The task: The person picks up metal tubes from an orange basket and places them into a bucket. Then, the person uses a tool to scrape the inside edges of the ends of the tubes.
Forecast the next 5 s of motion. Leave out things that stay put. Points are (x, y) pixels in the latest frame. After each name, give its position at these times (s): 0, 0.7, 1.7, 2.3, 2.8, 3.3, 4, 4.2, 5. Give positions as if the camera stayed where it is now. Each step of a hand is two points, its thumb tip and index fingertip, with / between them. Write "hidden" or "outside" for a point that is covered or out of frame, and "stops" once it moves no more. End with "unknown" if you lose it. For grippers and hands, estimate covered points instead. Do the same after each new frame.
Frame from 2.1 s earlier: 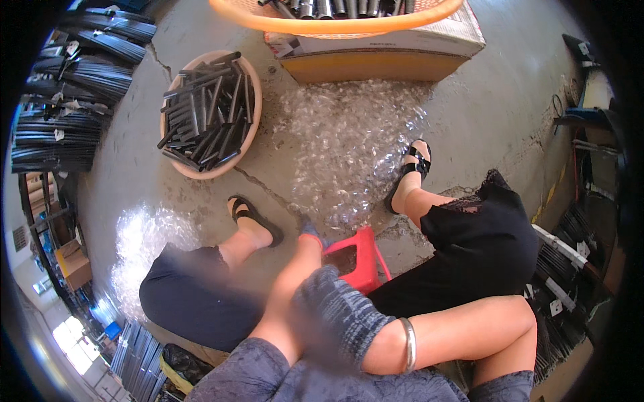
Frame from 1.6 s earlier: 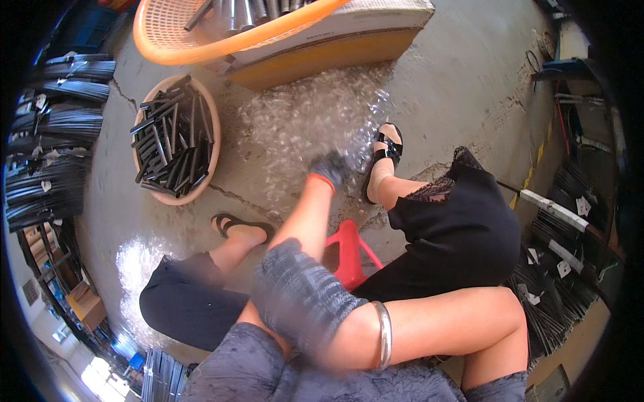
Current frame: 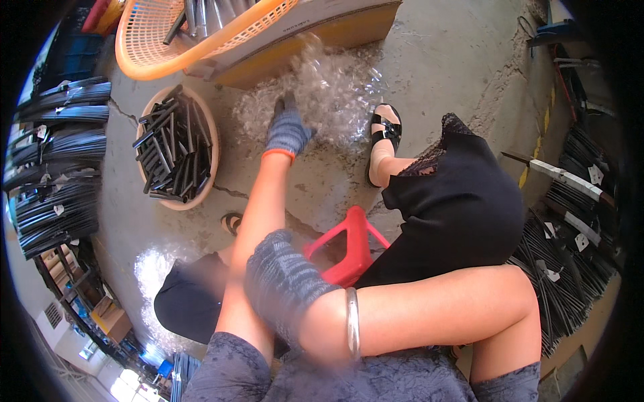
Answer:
orange plastic basket: (196, 28) (196, 28) (196, 28) (196, 28) (196, 28) (196, 28) (196, 28) (196, 28) outside
loose heap of clear film scraps: (312, 98) (288, 110) stops
left hand: (314, 121)/(289, 86) (260, 221)/(255, 184) (216, 204)/(219, 172) (244, 286)/(246, 247) (226, 297)/(216, 251) (189, 260)/(167, 226) (201, 195)/(188, 160) (197, 194)/(181, 156) (184, 165)/(161, 134)
right hand: (278, 291)/(275, 278) (277, 249)/(270, 232) (272, 217)/(259, 198) (275, 203)/(252, 185) (273, 210)/(246, 192) (276, 220)/(257, 192) (278, 199)/(265, 171) (224, 167)/(233, 125) outside

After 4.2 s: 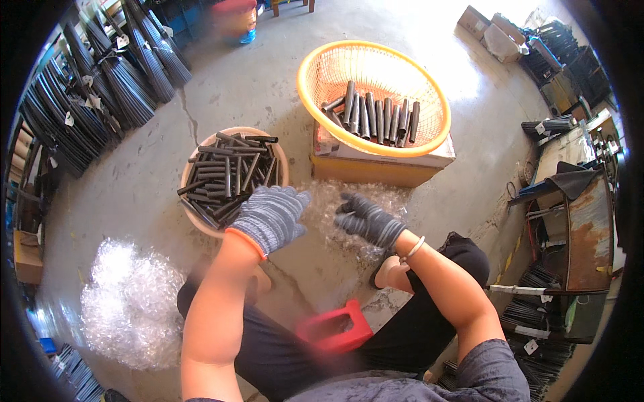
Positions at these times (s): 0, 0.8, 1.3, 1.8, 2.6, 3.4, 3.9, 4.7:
orange plastic basket: (374, 98) (367, 89) (379, 73) (378, 104) stops
pair of dark metal tubes: hidden hidden hidden hidden hidden (369, 102) (358, 149) (349, 162)
left hand: (300, 228)/(301, 196) (308, 203)/(297, 170) (279, 147)/(267, 126) (267, 133)/(272, 121) (291, 132)/(274, 119) (309, 137)/(295, 119) (319, 177)/(317, 161) (352, 172)/(356, 161)
right hand: (339, 220)/(339, 199) (402, 143)/(404, 145) (416, 143)/(414, 143) (416, 144)/(409, 148) (355, 125)/(363, 119) (369, 119)/(369, 111) (375, 164)/(360, 155) (357, 175)/(347, 161)

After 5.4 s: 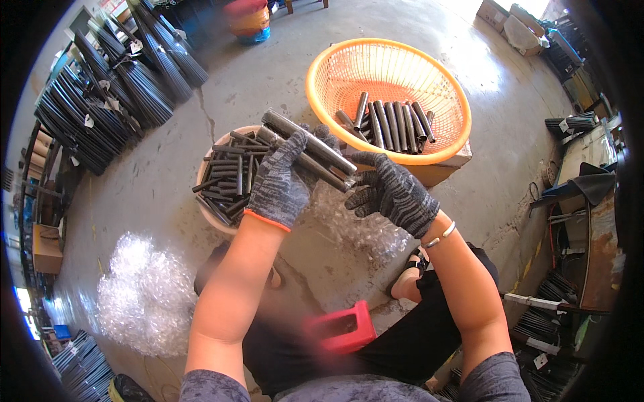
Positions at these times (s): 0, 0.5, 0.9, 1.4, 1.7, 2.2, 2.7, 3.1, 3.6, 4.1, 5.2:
pair of dark metal tubes: (306, 151) (311, 151) (288, 144) (220, 139) (209, 151) (296, 159) (314, 197) (317, 233) (310, 252) (284, 246) (317, 225)
clear plastic film strip: hidden hidden (345, 172) (334, 150) (343, 194) hidden hidden hidden hidden hidden hidden
left hand: (300, 136)/(307, 130) (308, 140)/(312, 131) (284, 131)/(283, 123) (207, 128)/(210, 121) (198, 140)/(199, 130) (294, 157)/(296, 135) (304, 181)/(285, 145) (333, 242)/(338, 220) (325, 280)/(343, 263) (294, 266)/(320, 239) (332, 198)/(340, 192)
right hand: (372, 156)/(352, 157) (347, 178)/(346, 183) (357, 186)/(360, 178) (406, 158)/(402, 165) (400, 227)/(403, 217) (320, 207)/(323, 166) (345, 198)/(343, 191) (351, 220)/(345, 215) (368, 197)/(370, 200) (411, 192)/(414, 190) (344, 206)/(340, 193)

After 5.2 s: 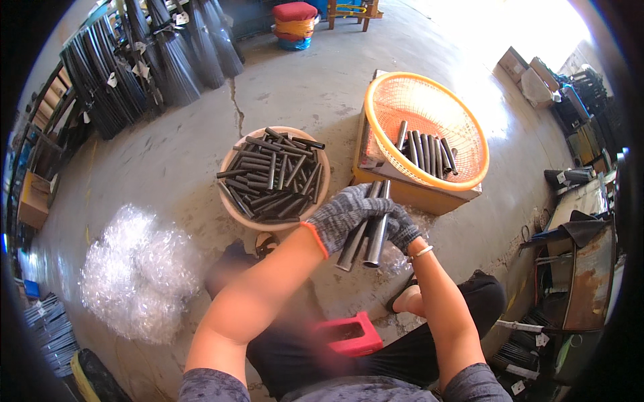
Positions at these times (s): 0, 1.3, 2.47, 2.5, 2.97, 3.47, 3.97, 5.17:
pair of dark metal tubes: (366, 225) (373, 182) (375, 179) (367, 181) (375, 185) (370, 177) (380, 193) (374, 173)
left hand: (388, 202)/(388, 200) (388, 160)/(395, 164) (389, 165)/(394, 170) (387, 166)/(392, 171) (393, 176)/(398, 178) (390, 169)/(393, 168) (390, 182)/(395, 183) (388, 176)/(393, 178)
right hand: (374, 216)/(370, 205) (428, 246)/(432, 245) (441, 259)/(443, 255) (440, 259)/(442, 254) (382, 210)/(381, 200) (420, 232)/(421, 226) (387, 220)/(384, 206) (425, 269)/(429, 260)

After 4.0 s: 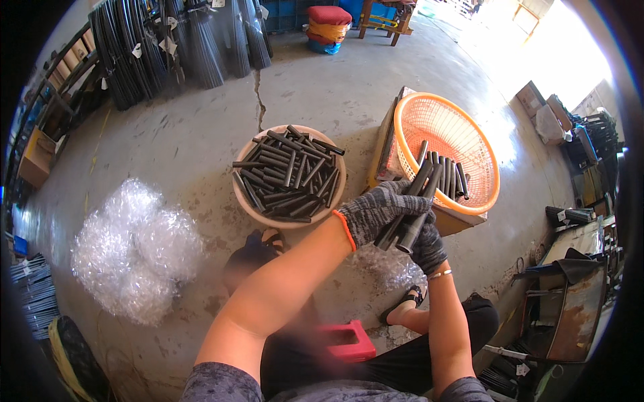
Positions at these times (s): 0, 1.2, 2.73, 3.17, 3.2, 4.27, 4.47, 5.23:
pair of dark metal tubes: (413, 206) (411, 187) (415, 186) (420, 193) (418, 195) (424, 226) (415, 217) (334, 126)
left hand: (425, 198)/(427, 199) (425, 191)/(426, 194) (426, 198)/(428, 198) (434, 203)/(431, 200) (434, 206)/(432, 201) (420, 245)/(419, 224) (428, 230)/(424, 222) (347, 108)/(350, 119)
right hand: (404, 234)/(403, 219) (426, 287)/(431, 279) (403, 221)/(403, 209) (408, 275)/(417, 258) (407, 264)/(416, 247) (420, 228)/(417, 230) (420, 231)/(417, 233) (413, 267)/(413, 272)

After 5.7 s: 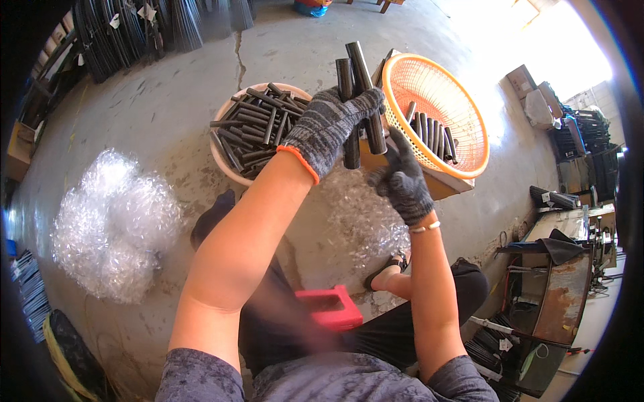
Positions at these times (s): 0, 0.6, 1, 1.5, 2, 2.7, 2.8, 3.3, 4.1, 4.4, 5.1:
pair of dark metal tubes: (358, 105) (303, 71) (298, 49) (356, 103) (280, 56) (344, 90) (336, 81) (363, 105) (356, 103) (361, 115) (331, 93)
left hand: (375, 96)/(374, 102) (328, 59)/(326, 68) (322, 47)/(320, 55) (374, 91)/(371, 100) (302, 35)/(301, 39) (362, 76)/(359, 83) (354, 67)/(352, 72) (386, 102)/(376, 106) (382, 111)/(372, 112) (378, 121)/(368, 120) (342, 89)/(340, 92)
right hand: (381, 180)/(385, 141) (378, 203)/(376, 211) (382, 242)/(381, 244) (369, 163)/(360, 141) (372, 240)/(375, 236) (375, 134)/(367, 135) (379, 156)/(372, 164) (382, 144)/(373, 148) (356, 173)/(356, 176) (394, 189)/(397, 194) (374, 227)/(375, 227)

